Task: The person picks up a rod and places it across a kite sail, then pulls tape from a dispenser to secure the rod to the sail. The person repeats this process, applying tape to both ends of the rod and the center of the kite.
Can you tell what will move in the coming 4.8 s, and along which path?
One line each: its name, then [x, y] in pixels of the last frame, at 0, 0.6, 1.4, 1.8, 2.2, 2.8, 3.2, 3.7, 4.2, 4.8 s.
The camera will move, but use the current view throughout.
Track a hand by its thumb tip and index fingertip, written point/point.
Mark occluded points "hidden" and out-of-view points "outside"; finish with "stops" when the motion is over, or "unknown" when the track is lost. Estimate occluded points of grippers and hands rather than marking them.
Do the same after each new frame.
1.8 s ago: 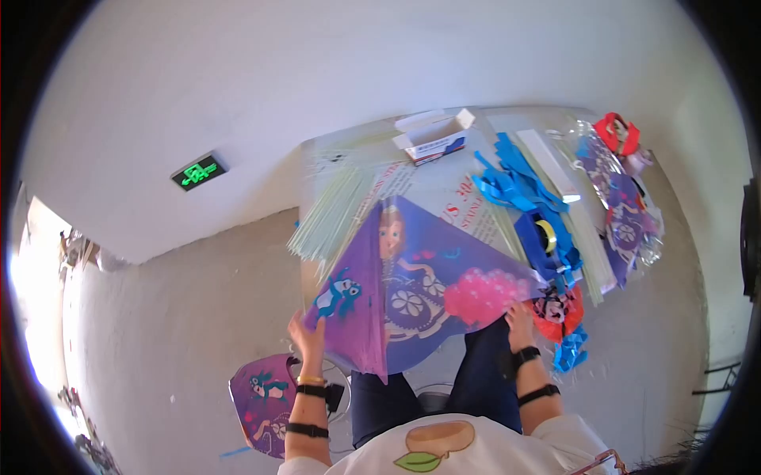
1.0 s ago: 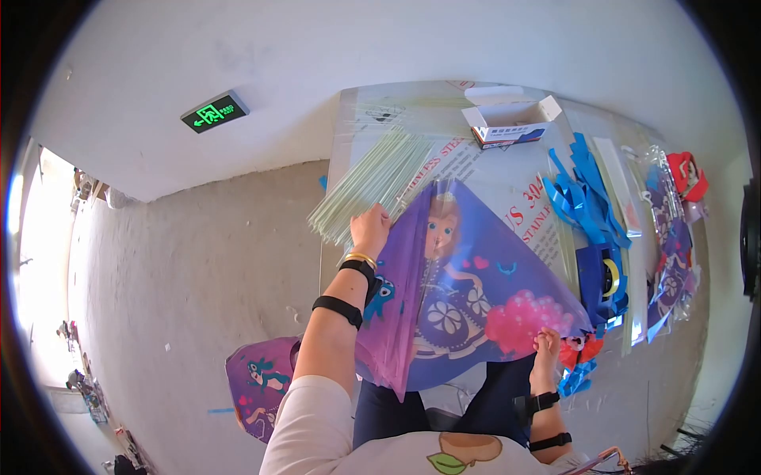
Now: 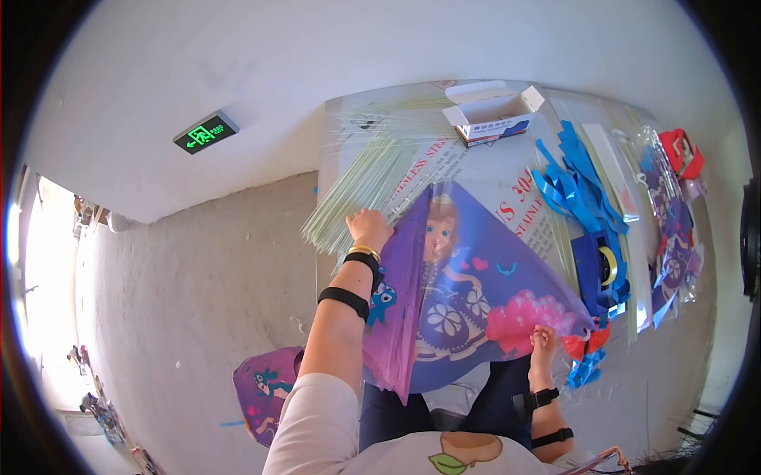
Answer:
purple princess kite sail: [457, 285] [455, 287] [485, 318] [469, 293] [464, 287] [456, 282] [450, 278] [443, 274] stops
thin rod with white connector: hidden [388, 181] [494, 356] [564, 294] [551, 271] [522, 240] [484, 226] [488, 211] [493, 210] [503, 312]
small bunch of thin rods: hidden [391, 172] [485, 345] [566, 291] [565, 265] [543, 229] [497, 211] [507, 206] stops
left hand: [388, 231]/[375, 222] [375, 212]/[373, 212] [476, 358]/[476, 348] [463, 310]/[463, 279] [458, 308]/[458, 276] unknown
right hand: [536, 333]/[537, 326] [536, 333]/[537, 328] [520, 369]/[525, 357] [579, 348]/[581, 350] [575, 319]/[573, 319] [554, 294]/[549, 297] [535, 254]/[539, 256] [545, 230]/[547, 225] [550, 227]/[552, 228] [573, 351]/[580, 347]

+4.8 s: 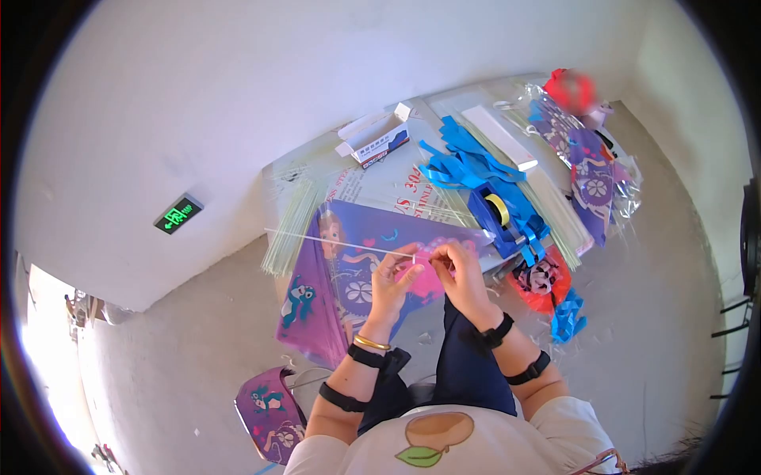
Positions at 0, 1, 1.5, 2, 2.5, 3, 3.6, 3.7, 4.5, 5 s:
thin rod with white connector: [354, 246] [417, 338] [423, 340] [418, 340] [504, 288] [455, 266] [396, 248] [397, 246] [412, 231] [413, 235]
left hand: [421, 267]/[412, 249] [456, 366]/[453, 354] [437, 352]/[438, 341] [435, 354]/[435, 340] [409, 338]/[403, 322] [379, 307]/[371, 293] [372, 289]/[365, 266] [372, 289]/[364, 265] [391, 244]/[383, 224] [391, 245]/[384, 225]
right hand: [436, 264]/[437, 257] [531, 363]/[533, 359] [516, 365]/[517, 364] [510, 366]/[511, 365] [566, 358]/[567, 359] [533, 322]/[535, 322] [454, 261]/[455, 261] [452, 256]/[453, 255] [465, 238]/[466, 236] [466, 241]/[466, 240]

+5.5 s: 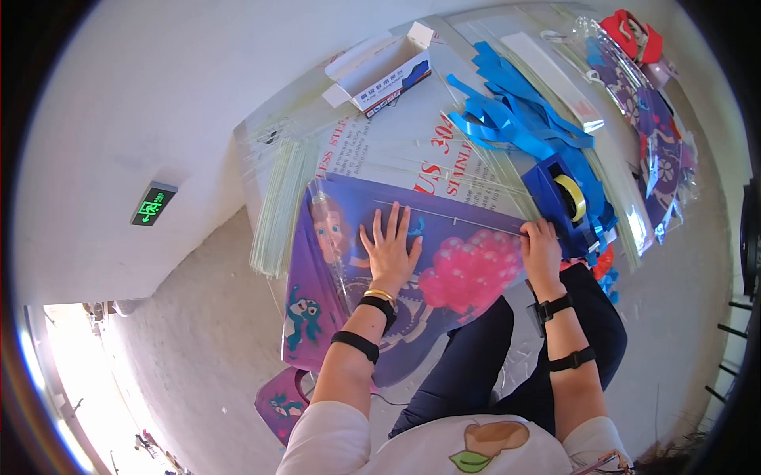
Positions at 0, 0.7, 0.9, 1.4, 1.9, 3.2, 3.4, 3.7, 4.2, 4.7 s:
right hand: [525, 237]/[525, 232] [454, 226]/[456, 217] [453, 225]/[456, 215] [475, 249]/[474, 227] [479, 254]/[481, 227] stops

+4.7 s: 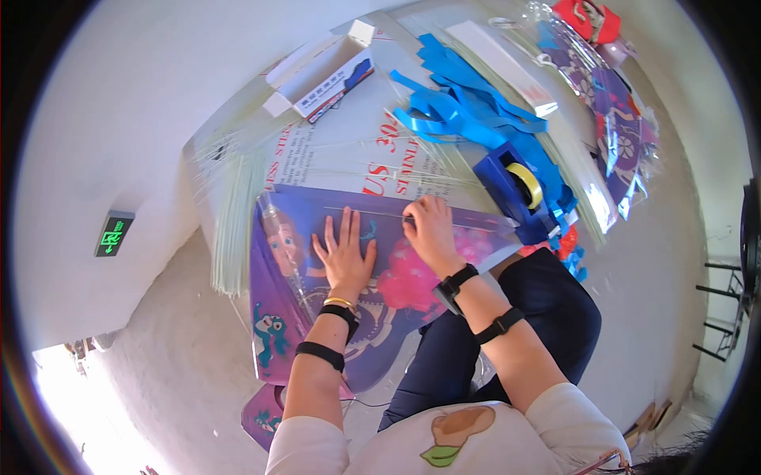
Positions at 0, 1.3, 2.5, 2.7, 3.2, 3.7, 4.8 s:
right hand: [407, 225]/[409, 215] [406, 226]/[406, 216] [436, 252]/[439, 225] [435, 252]/[438, 225] [444, 256]/[447, 229] [447, 257]/[451, 230] [571, 277]/[579, 270]

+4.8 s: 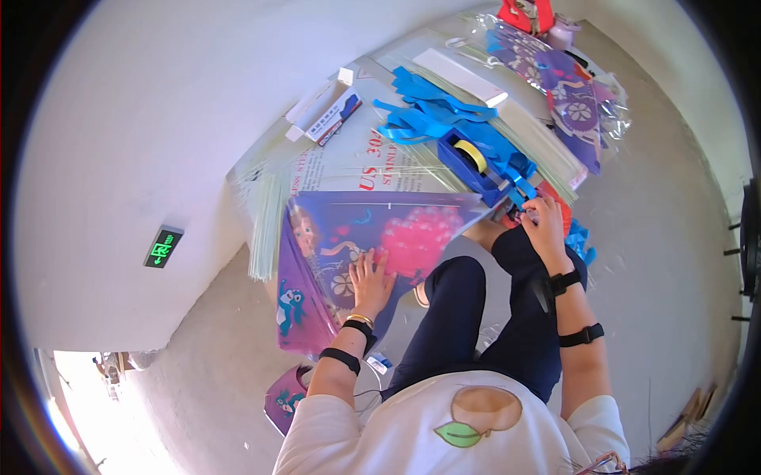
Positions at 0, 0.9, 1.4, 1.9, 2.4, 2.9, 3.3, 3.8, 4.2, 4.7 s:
long strip of clear tape: hidden [495, 174] [557, 233] [573, 248] [574, 248] [563, 251] [410, 220] [392, 201] stops
left hand: [394, 274]/[385, 251] [505, 216]/[504, 191] [497, 219]/[503, 194] [508, 224]/[508, 205] [506, 188]/[508, 194] [484, 196]/[483, 202] [320, 210]/[317, 210] [326, 203]/[320, 204] stops
right hand: [524, 216]/[528, 207] [501, 181]/[501, 182] [611, 281]/[614, 285] [626, 300]/[625, 300] [629, 302]/[628, 303] [627, 310]/[629, 310] [501, 237]/[505, 236] [459, 199]/[461, 196] stops

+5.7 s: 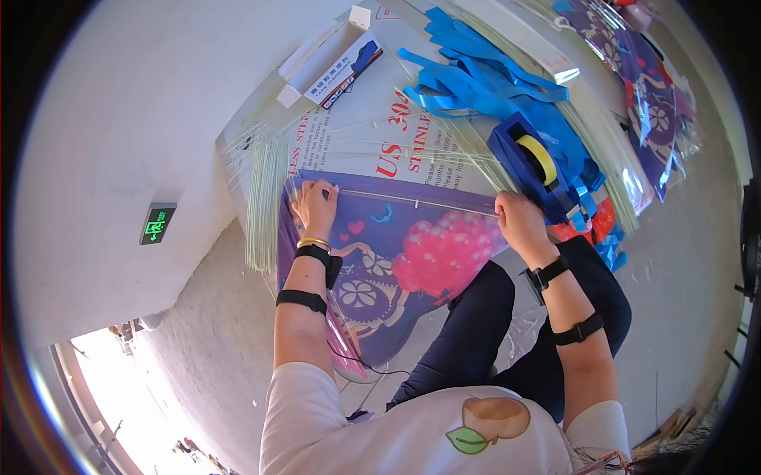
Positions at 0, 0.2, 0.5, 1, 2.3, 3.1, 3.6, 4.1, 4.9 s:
short piece of clear tape: hidden hidden hidden hidden hidden [565, 197] [570, 207] [573, 225] [510, 227]
left hand: [335, 189]/[329, 191] [335, 190]/[330, 192] [337, 189]/[330, 192] [382, 199]/[378, 188] [507, 255]/[512, 215] [506, 249]/[490, 207] [562, 256]/[571, 225] [521, 266]/[519, 244] [493, 275]/[491, 241]
right hand: [504, 211]/[502, 209] [500, 215]/[501, 210] [500, 217]/[501, 210] [501, 215]/[501, 211] [563, 289]/[563, 287] [571, 202]/[572, 201] [578, 214]/[581, 218] [578, 225]/[574, 235] [513, 232]/[514, 232]

